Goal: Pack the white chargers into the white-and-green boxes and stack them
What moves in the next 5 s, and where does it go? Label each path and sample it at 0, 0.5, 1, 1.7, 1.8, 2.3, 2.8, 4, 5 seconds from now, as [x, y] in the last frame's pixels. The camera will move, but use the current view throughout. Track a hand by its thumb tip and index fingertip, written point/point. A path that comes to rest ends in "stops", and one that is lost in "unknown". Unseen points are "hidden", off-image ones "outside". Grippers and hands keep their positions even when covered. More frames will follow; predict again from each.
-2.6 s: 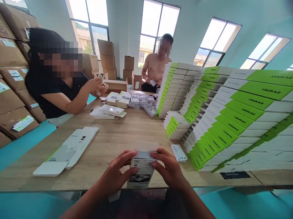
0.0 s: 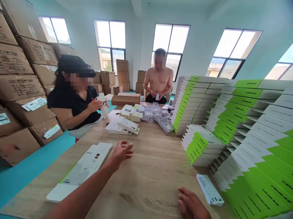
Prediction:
white-and-green box: [128, 125] [141, 125] [147, 139] [161, 175] [162, 173] [164, 172] [163, 180] [136, 151] [138, 166]
white charger in plastic tray: hidden hidden [170, 126] [170, 126] [170, 126] [170, 126] [170, 126] [164, 121] [160, 186]
left hand: [133, 145]/[131, 144] [142, 129]/[138, 128] unknown

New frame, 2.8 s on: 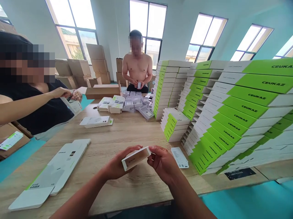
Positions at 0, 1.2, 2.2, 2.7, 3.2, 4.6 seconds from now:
white-and-green box: [136, 158] [115, 142] [115, 152] [130, 152] [125, 154] [139, 193]
white charger in plastic tray: [146, 113] [143, 109] [138, 165] [150, 156] hidden hidden
left hand: [134, 165]/[140, 149] [117, 147]/[110, 129] [109, 168]/[119, 140] [122, 163]/[131, 140] [119, 165]/[127, 142] [118, 205]/[126, 205]
right hand: [149, 145]/[149, 150] [141, 114]/[143, 111] [150, 172]/[138, 153] [154, 169]/[153, 146] [135, 179]/[143, 139] [153, 198]/[149, 202]

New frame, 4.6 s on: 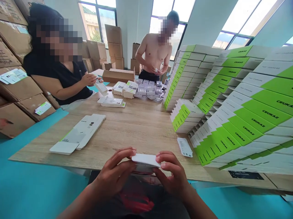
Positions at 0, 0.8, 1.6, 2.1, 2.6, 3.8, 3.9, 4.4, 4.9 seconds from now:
white-and-green box: [146, 163] [145, 164] [153, 159] [183, 106] [191, 105] stops
white-and-green box: [79, 132] [79, 132] [79, 132] [79, 132] [82, 133] [143, 141] [143, 144] [146, 142] [150, 138]
left hand: [128, 166]/[136, 166] [137, 162]/[142, 157] [142, 164]/[154, 155] unknown
right hand: [158, 168]/[156, 168] [152, 164]/[152, 165] [156, 173]/[156, 150] [189, 107]/[192, 103] [152, 159]/[151, 154] [155, 137]/[150, 145] [156, 135]/[149, 142] [160, 138]/[152, 145] [173, 128]/[156, 130]

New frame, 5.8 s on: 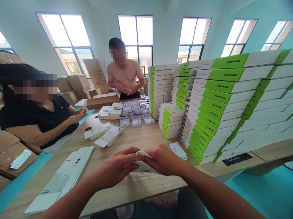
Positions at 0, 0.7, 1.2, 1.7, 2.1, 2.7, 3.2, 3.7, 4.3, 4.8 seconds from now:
white-and-green box: [143, 163] [133, 161] [132, 163] [128, 167] [128, 165] [125, 159] [128, 157] [141, 174] [122, 145] [122, 143]
white instruction card: hidden hidden hidden hidden [178, 152] [178, 152] [178, 152] [178, 152] [168, 148] hidden
left hand: [136, 166]/[140, 170] [135, 165]/[142, 158] [133, 169]/[135, 164] [132, 172]/[133, 166] [129, 170]/[130, 164] [123, 165]/[125, 157] [127, 161]/[124, 150] [135, 166]/[144, 159] [127, 148]/[126, 140] [120, 149]/[123, 139]
right hand: [144, 159]/[148, 165] [143, 164]/[139, 161] [143, 158]/[148, 162] [143, 160]/[139, 161] [141, 166]/[138, 158] [141, 161]/[136, 151] [143, 156]/[141, 147] [158, 154]/[157, 150] [174, 146]/[172, 150] [134, 133]/[134, 142]

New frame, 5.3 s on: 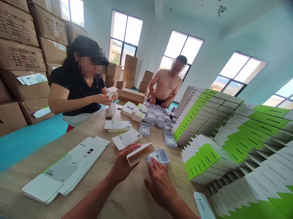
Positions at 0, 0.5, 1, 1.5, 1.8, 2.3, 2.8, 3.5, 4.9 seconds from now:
white-and-green box: [140, 155] [148, 169] [156, 177] outside outside outside outside [192, 157] [218, 145]
white-and-green box: [127, 139] [127, 139] [127, 139] [127, 139] [127, 139] [127, 139] [127, 139] [127, 139] [140, 199]
white charger in plastic tray: [157, 158] [171, 209] [158, 177] outside outside hidden hidden hidden hidden
left hand: [140, 158]/[141, 147] [144, 172]/[150, 161] [158, 196]/[161, 180] outside outside outside outside [172, 218]/[185, 209] [132, 183]/[159, 191]
right hand: [148, 177]/[147, 159] outside/[173, 199] outside/[206, 187] outside outside outside outside [206, 182]/[205, 161] outside

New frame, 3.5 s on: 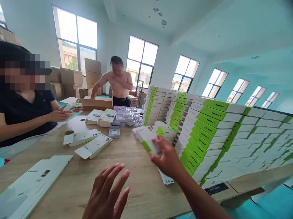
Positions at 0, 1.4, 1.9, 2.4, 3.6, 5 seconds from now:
white-and-green box: [147, 140] [166, 126] stops
white-and-green box: [93, 147] [108, 192] [116, 166] [118, 167] [85, 164] [127, 197]
white charger in plastic tray: [140, 134] [140, 134] [140, 134] [140, 134] [137, 142] [126, 185]
white instruction card: [166, 177] [165, 171] [165, 159] [156, 175] hidden hidden
left hand: [124, 185]/[130, 173] [99, 182]/[125, 176] [119, 166]/[129, 163] [118, 188]/[121, 166] [89, 176]/[99, 166] [125, 206]/[121, 182]
right hand: [151, 152]/[151, 138] [169, 184]/[164, 181] [168, 167]/[165, 163] [164, 170]/[162, 178] [127, 155]/[129, 147] [138, 199]/[148, 170]

